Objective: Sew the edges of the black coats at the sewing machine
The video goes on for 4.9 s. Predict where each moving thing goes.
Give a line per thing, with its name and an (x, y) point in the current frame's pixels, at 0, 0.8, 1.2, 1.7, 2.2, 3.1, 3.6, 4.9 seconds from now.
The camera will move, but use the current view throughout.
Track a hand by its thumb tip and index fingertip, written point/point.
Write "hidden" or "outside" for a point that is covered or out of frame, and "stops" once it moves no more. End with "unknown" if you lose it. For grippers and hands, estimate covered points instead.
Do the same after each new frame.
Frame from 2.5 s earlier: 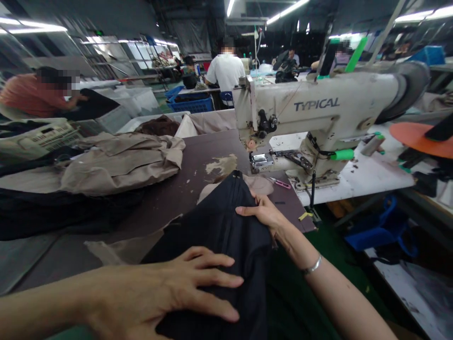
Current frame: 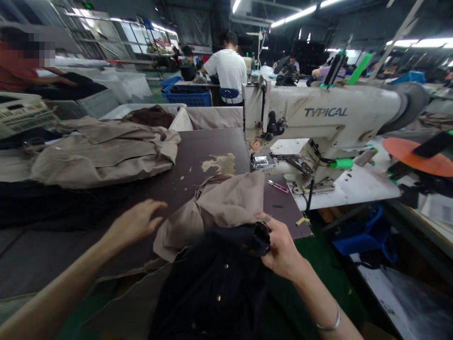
black coat with beige lining: (214, 263) (224, 257) (225, 261) (231, 262) (231, 259) (227, 257) (224, 264) (225, 262)
right hand: (259, 242)/(260, 251) (262, 244)/(267, 248) (255, 238)/(268, 242) (255, 237)/(255, 225) (261, 210)/(260, 208) (250, 218)/(252, 211) (249, 229)/(255, 223) (246, 237)/(247, 232)

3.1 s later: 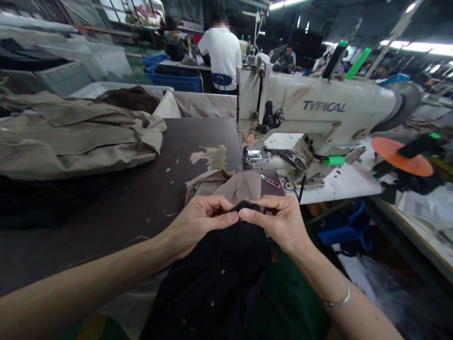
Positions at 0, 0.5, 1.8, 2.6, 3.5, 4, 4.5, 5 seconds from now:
black coat with beige lining: (216, 263) (212, 271) (213, 269) (213, 274) stops
left hand: (240, 219)/(236, 221) (248, 220)/(244, 216) (243, 212)/(241, 211) (234, 225)/(236, 227) (239, 229)/(248, 229) (238, 217)/(237, 226) (243, 216)/(241, 225) (230, 229)/(235, 226)
right hand: (242, 219)/(244, 211) (240, 232)/(247, 224) (237, 239)/(238, 233) (234, 241)/(235, 231) (237, 243)/(238, 234) (237, 246)/(236, 239) (239, 244)/(241, 243) (238, 244)/(236, 236)

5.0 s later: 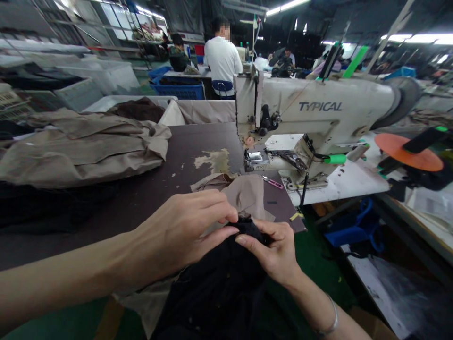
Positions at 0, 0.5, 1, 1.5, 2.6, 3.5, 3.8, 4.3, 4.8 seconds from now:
black coat with beige lining: (214, 269) (215, 268) (213, 268) (212, 269) (205, 275) (211, 270) (210, 270) (213, 268) (213, 268)
left hand: (230, 227)/(234, 224) (227, 226)/(230, 227) (238, 225)/(239, 226) (239, 224)/(241, 223) (229, 221)/(227, 232) (237, 235)/(242, 218) (239, 232)/(235, 227) (241, 223)/(235, 226) (239, 223)/(235, 225)
right hand: (238, 242)/(237, 234) (238, 241)/(236, 233) (238, 238)/(238, 235) (241, 236)/(240, 239) (235, 245)/(235, 243) (238, 244)/(237, 243) (238, 241)/(241, 246) (241, 238)/(243, 241) (246, 230)/(243, 224)

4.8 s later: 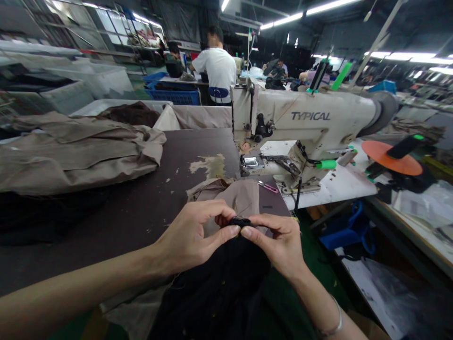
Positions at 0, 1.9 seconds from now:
black coat with beige lining: (211, 272) (178, 216)
left hand: (236, 227)/(232, 229) (231, 185)/(225, 185)
right hand: (243, 234)/(240, 228) (239, 189)/(233, 193)

